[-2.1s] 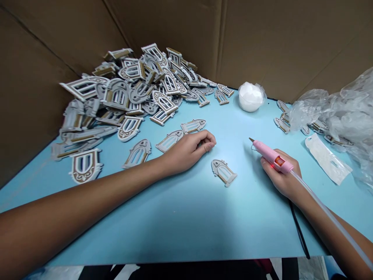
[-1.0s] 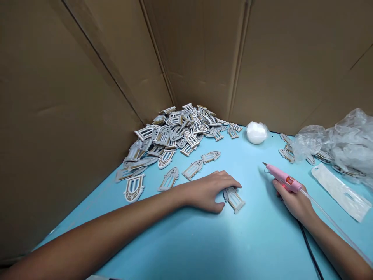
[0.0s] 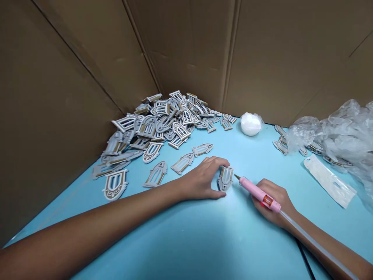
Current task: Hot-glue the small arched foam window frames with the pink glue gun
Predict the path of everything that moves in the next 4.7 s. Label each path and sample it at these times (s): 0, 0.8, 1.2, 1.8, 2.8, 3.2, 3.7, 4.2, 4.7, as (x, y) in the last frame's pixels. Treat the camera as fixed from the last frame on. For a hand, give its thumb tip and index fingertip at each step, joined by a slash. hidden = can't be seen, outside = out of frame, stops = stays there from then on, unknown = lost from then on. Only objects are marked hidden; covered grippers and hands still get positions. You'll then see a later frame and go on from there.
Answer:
pink hot glue gun: (259, 195) (285, 172) (268, 170) (252, 179) (254, 185) (254, 188) stops
small arched foam window frame: (226, 178) (225, 174) (224, 171) (227, 168) (227, 168) (228, 170) stops
left hand: (223, 194)/(228, 169) (226, 189)/(225, 170) (225, 186)/(226, 153) (226, 184)/(228, 149) (227, 183)/(230, 154) (228, 184)/(232, 157) (229, 186)/(233, 159) stops
right hand: (255, 196)/(256, 201) (269, 172)/(268, 177) (256, 174)/(257, 178) (250, 182)/(248, 182) (250, 187)/(253, 190) (251, 188)/(252, 192) (252, 187)/(251, 192) (251, 188)/(255, 195) (250, 187)/(256, 195)

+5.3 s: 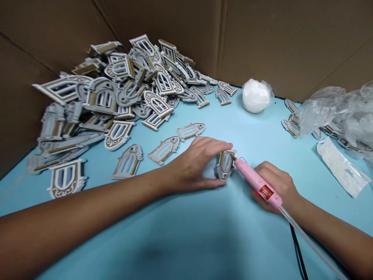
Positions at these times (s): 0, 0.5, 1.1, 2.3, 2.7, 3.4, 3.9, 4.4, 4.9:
pink hot glue gun: (258, 184) (256, 176) (278, 153) (291, 159) (292, 158) (297, 163) (282, 151) (259, 189) (255, 193)
small arched foam window frame: (226, 164) (225, 163) (277, 135) stops
small arched foam window frame: (191, 131) (191, 131) (191, 131) (213, 157) (209, 164) (215, 161) (208, 156) (218, 166) (220, 174)
left hand: (226, 180)/(234, 149) (225, 180)/(232, 151) (224, 159)/(223, 144) (210, 170)/(229, 140) (205, 174)/(218, 157) (205, 173)/(222, 158) (203, 171)/(221, 141) (217, 183)/(229, 145) (222, 193)/(234, 157)
right hand: (254, 183)/(254, 187) (256, 179)/(252, 181) (262, 159)/(262, 160) (270, 161)/(268, 163) (271, 161)/(269, 161) (272, 164)/(268, 167) (267, 156)/(265, 163) (254, 188)/(253, 193) (253, 188)/(255, 197)

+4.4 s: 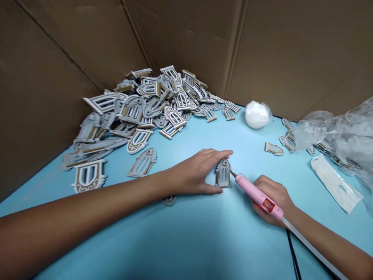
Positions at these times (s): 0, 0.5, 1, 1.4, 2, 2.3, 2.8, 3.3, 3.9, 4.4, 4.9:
pink hot glue gun: (258, 197) (254, 201) (255, 201) (255, 201) (255, 201) (254, 199) (254, 198) (272, 175) (275, 166) (275, 166) (265, 178)
small arched foam window frame: (223, 173) (225, 179) (226, 180) (226, 180) (226, 180) (224, 179) (225, 177) (223, 180) (223, 179) (223, 175) (222, 173)
left hand: (220, 190)/(233, 155) (225, 198)/(237, 165) (225, 198)/(237, 166) (225, 197)/(236, 165) (226, 197)/(236, 165) (226, 197)/(235, 164) (225, 198)/(235, 164) (225, 195)/(231, 168) (208, 181)/(234, 161) (216, 185)/(220, 170) (211, 190)/(227, 162)
right hand: (254, 196)/(253, 201) (252, 196)/(254, 205) (251, 196)/(257, 206) (250, 196)/(257, 207) (251, 197)/(258, 207) (252, 197)/(251, 203) (255, 194)/(252, 200) (263, 176)/(266, 184) (263, 171)/(263, 172) (262, 171)/(263, 174) (258, 180)/(263, 187)

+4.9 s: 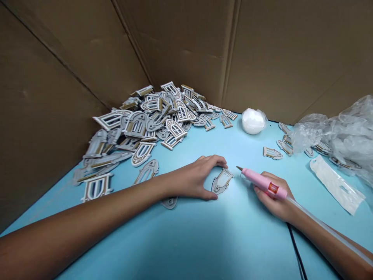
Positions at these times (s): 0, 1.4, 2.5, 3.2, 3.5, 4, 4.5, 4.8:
pink hot glue gun: (263, 184) (255, 201) (265, 180) (280, 172) (279, 170) (278, 171) (273, 178) (257, 201)
small arched foam window frame: (222, 181) (226, 186) (221, 181) (261, 155) stops
small arched foam window frame: (175, 130) (175, 130) (175, 130) (167, 123) (174, 122) (224, 175) (223, 177) (224, 182)
left hand: (213, 198)/(226, 170) (224, 204)/(231, 173) (223, 189)/(228, 165) (189, 146)/(186, 136) (180, 135)/(180, 132) (218, 191)/(223, 168) (224, 192)/(227, 154) (220, 197)/(231, 158)
right hand: (257, 186)/(263, 193) (252, 201)/(260, 211) (261, 185)/(257, 184) (264, 176)/(265, 174) (263, 175)/(263, 173) (263, 176)/(263, 174) (261, 183)/(259, 184) (252, 204)/(253, 208)

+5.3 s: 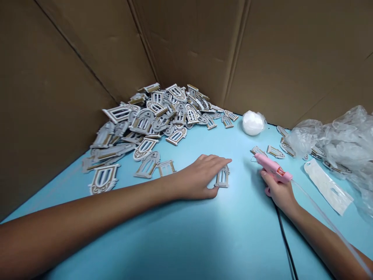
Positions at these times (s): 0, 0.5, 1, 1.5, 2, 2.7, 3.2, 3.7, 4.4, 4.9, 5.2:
pink hot glue gun: (273, 168) (302, 186) (291, 191) (282, 192) (256, 202) (253, 213) (254, 214) (253, 214) (251, 214) (268, 185) (270, 182)
small arched foam window frame: (166, 169) (170, 181) (234, 200) (220, 177) (221, 185) (225, 193) (225, 194) (225, 194) (225, 192) stops
small arched foam window frame: (222, 176) (211, 143) stops
left hand: (216, 186)/(231, 163) (163, 188)/(184, 176) (229, 209)/(229, 204) (213, 195)/(229, 167) (219, 202)/(231, 163) (223, 212)/(237, 176) (223, 213)/(236, 176) (222, 212)/(235, 176) (223, 212)/(233, 173) (223, 196)/(225, 173) (213, 180)/(212, 174)
right hand: (262, 172)/(263, 172) (285, 187)/(287, 188) (275, 193)/(279, 193) (267, 194)/(267, 193) (251, 205)/(251, 209) (251, 208)/(256, 221) (252, 207)/(258, 221) (252, 208)/(257, 220) (253, 208)/(250, 212) (263, 188)/(262, 192) (264, 185)/(264, 190)

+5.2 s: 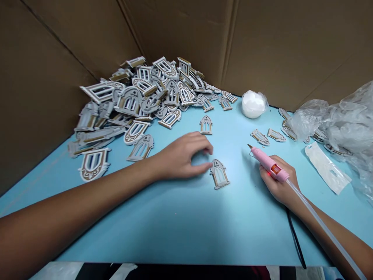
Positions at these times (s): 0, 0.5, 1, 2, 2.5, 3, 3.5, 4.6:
pink hot glue gun: (269, 164) (267, 167) (252, 191) (250, 191) (251, 189) (248, 188) (306, 158) (345, 188)
small arched foam window frame: (219, 174) (220, 169) (218, 170) (222, 175) (223, 174) (222, 174) (222, 166) (227, 159)
left hand: (209, 163)/(209, 158) (213, 180)/(217, 166) (213, 188)/(225, 146) (221, 192)/(233, 160) (221, 191)/(233, 159) (221, 190)/(232, 159) (222, 179)/(227, 146) (224, 166)/(232, 148)
right hand: (263, 168)/(262, 172) (261, 170)/(260, 174) (248, 191)/(249, 193) (249, 187)/(255, 198) (249, 188)/(255, 197) (249, 188)/(247, 191) (296, 161)/(302, 170) (296, 209)/(308, 225)

